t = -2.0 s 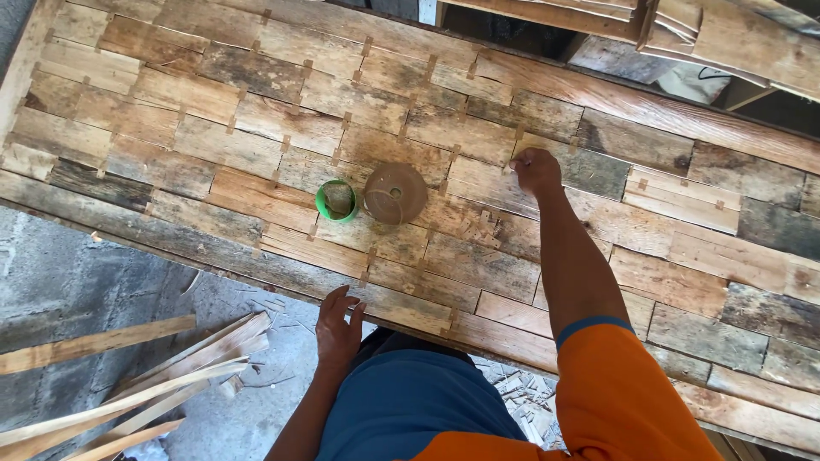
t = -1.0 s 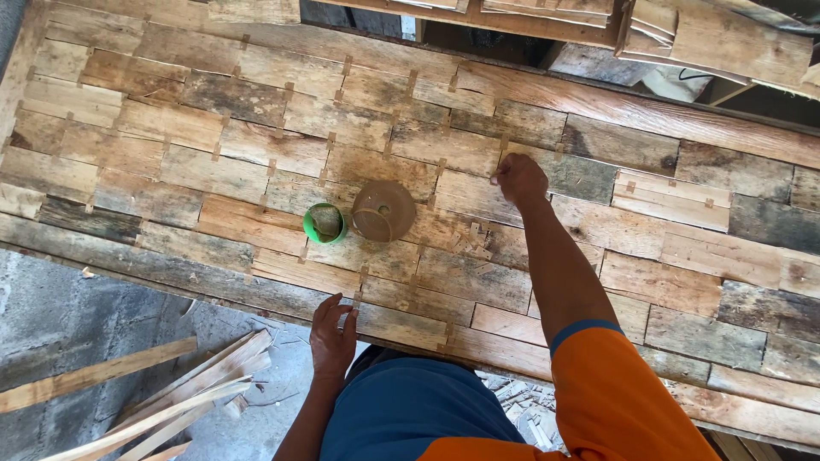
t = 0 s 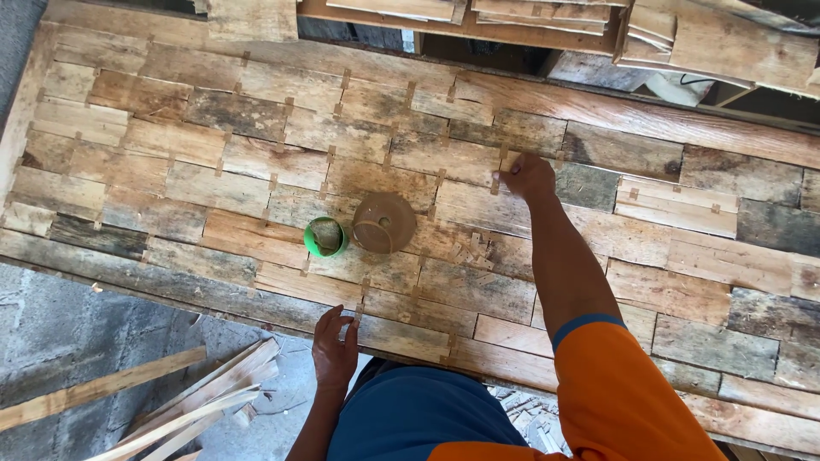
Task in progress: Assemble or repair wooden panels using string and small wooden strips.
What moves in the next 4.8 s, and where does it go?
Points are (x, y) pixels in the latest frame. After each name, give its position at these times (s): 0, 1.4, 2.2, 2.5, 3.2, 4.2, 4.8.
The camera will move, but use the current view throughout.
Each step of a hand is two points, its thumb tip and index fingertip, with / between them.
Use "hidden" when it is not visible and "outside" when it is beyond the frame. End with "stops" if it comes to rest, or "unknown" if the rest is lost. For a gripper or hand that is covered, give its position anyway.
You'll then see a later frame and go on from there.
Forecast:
short brown paper tape strip: hidden hidden hidden hidden (421, 268) (323, 266) (325, 246)
left hand: (355, 323)/(350, 320) (355, 333)/(350, 329) (374, 329)/(368, 325) (378, 328)/(372, 322) (388, 290)/(393, 287) (316, 268)/(305, 254) (317, 249)/(313, 241)
right hand: (493, 177)/(516, 174) (495, 186)/(514, 172) (486, 242)/(480, 231) (456, 258)/(456, 243) (425, 268)/(425, 262) (332, 266)/(335, 260) (334, 243)/(340, 232)

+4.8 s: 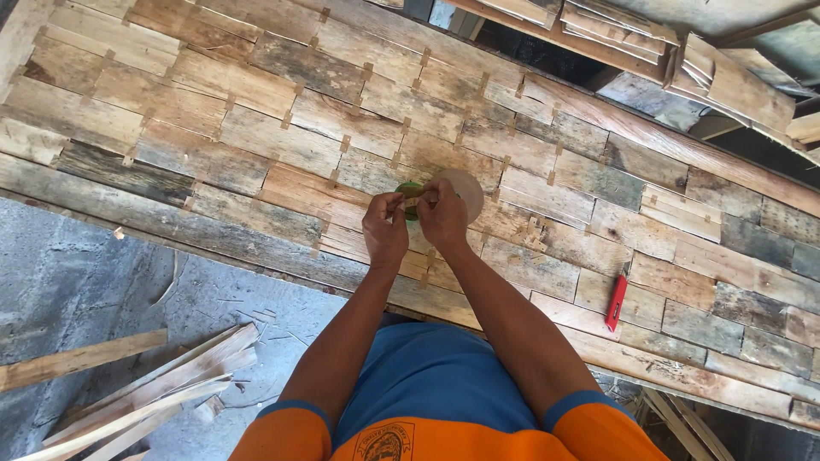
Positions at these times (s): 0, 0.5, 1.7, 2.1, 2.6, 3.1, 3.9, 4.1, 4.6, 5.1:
left hand: (402, 204)/(401, 196) (413, 197)/(391, 189) (398, 196)/(391, 189) (414, 193)/(394, 191) (414, 202)/(400, 187) (415, 211)/(414, 206) (416, 203)/(404, 189) stops

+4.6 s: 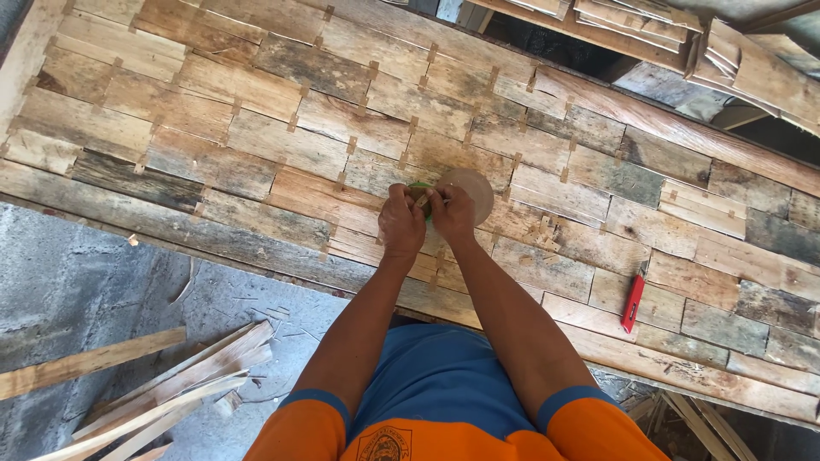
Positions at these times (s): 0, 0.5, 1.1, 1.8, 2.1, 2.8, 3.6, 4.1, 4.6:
short brown paper tape strip: (422, 200) (419, 200) (418, 203) (472, 268) (509, 284) (620, 193) (606, 190) (597, 190) (595, 190)
left hand: (415, 205)/(406, 189) (414, 205)/(404, 188) (409, 208)/(397, 190) (464, 271)/(455, 250) (495, 288)/(480, 263) (498, 313)/(479, 288) stops
right hand: (429, 190)/(433, 191) (431, 188)/(432, 193) (443, 196)/(446, 196) (472, 264)/(473, 264) (513, 278)/(514, 278) (613, 189)/(613, 188) (595, 188)/(598, 187) (586, 189)/(599, 178) (584, 184)/(597, 184)

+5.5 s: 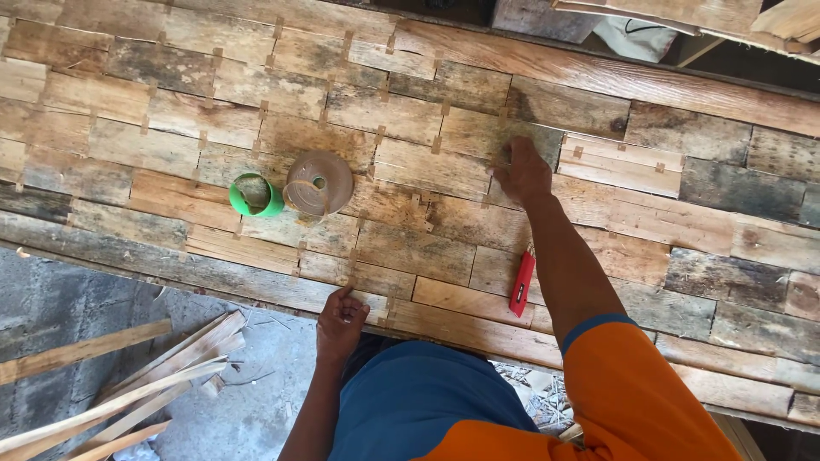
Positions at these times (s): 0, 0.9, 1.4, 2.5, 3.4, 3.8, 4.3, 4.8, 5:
short brown paper tape strip: hidden hidden hidden (426, 222) (280, 231) (268, 208) (262, 202) (258, 197) (264, 199)
left hand: (367, 308)/(352, 286) (370, 309)/(353, 289) (372, 308)/(353, 286) (350, 302)/(348, 280) (286, 224)/(291, 222) (263, 210)/(263, 204) (249, 211)/(243, 205) (275, 195)/(268, 197) (272, 194)/(269, 196)
right hand: (491, 169)/(510, 149) (493, 162)/(515, 152) (482, 179)/(496, 154) (426, 226)/(428, 219) (270, 241)/(262, 228) (275, 209)/(276, 204) (270, 202)/(275, 187) (265, 199)/(271, 189) (271, 204)/(276, 192)

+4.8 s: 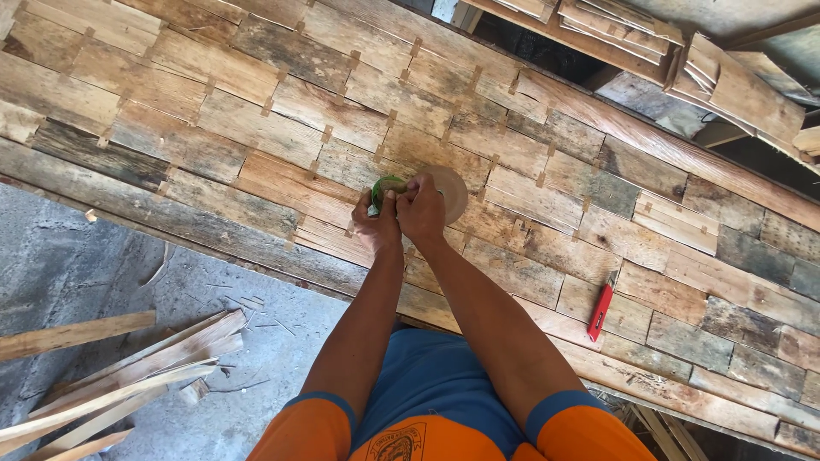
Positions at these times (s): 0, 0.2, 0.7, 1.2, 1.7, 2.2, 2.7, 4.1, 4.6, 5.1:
short brown paper tape strip: (395, 191) (400, 194) (397, 193) (403, 195) (404, 193) (399, 198) (398, 194) (566, 207) (607, 136) (600, 134)
left hand: (392, 192)/(371, 193) (388, 190)/(372, 192) (394, 192)/(370, 191) (385, 192)/(364, 189) (402, 198)/(396, 187) (391, 198)/(378, 181) (392, 197)/(380, 182) (478, 274)/(461, 264) (475, 289)/(451, 277) (480, 290)/(460, 277)
right hand: (402, 195)/(413, 186) (405, 200)/(415, 190) (404, 196)/(415, 188) (415, 196)/(426, 185) (412, 191)/(422, 177) (401, 197)/(416, 178) (399, 192)/(411, 184) (569, 207)/(569, 207) (612, 137)/(614, 134) (604, 131)/(605, 129)

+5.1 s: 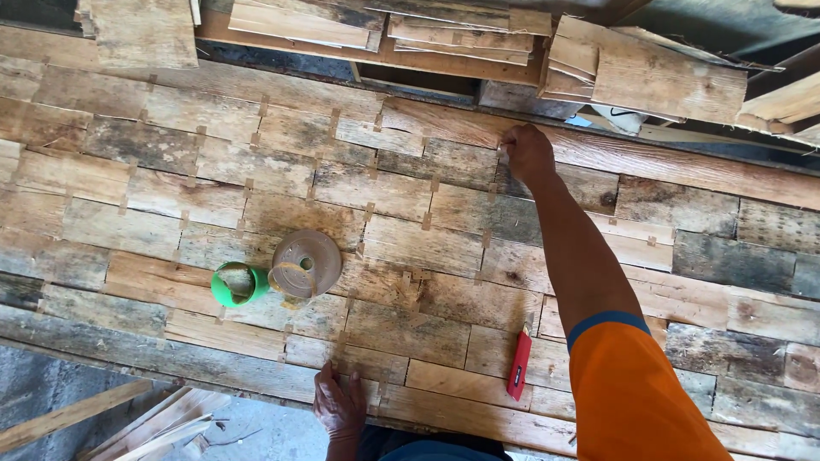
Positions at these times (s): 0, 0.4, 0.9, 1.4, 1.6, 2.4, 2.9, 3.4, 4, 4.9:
left hand: (355, 371)/(328, 361) (353, 372)/(329, 363) (350, 372)/(326, 363) (349, 374)/(327, 366) (350, 375)/(327, 366) (350, 374)/(329, 365) (351, 374)/(330, 366) (351, 374)/(329, 365) (358, 373)/(332, 360) (278, 324)/(275, 319)
right hand: (505, 146)/(506, 143) (496, 155)/(504, 147) (495, 151)/(513, 141) (497, 146)/(515, 143) (496, 154)/(518, 141) (469, 140)/(498, 126) (449, 139)/(475, 108) (493, 178)/(538, 160) (502, 190)/(547, 167) (453, 394)/(475, 369)

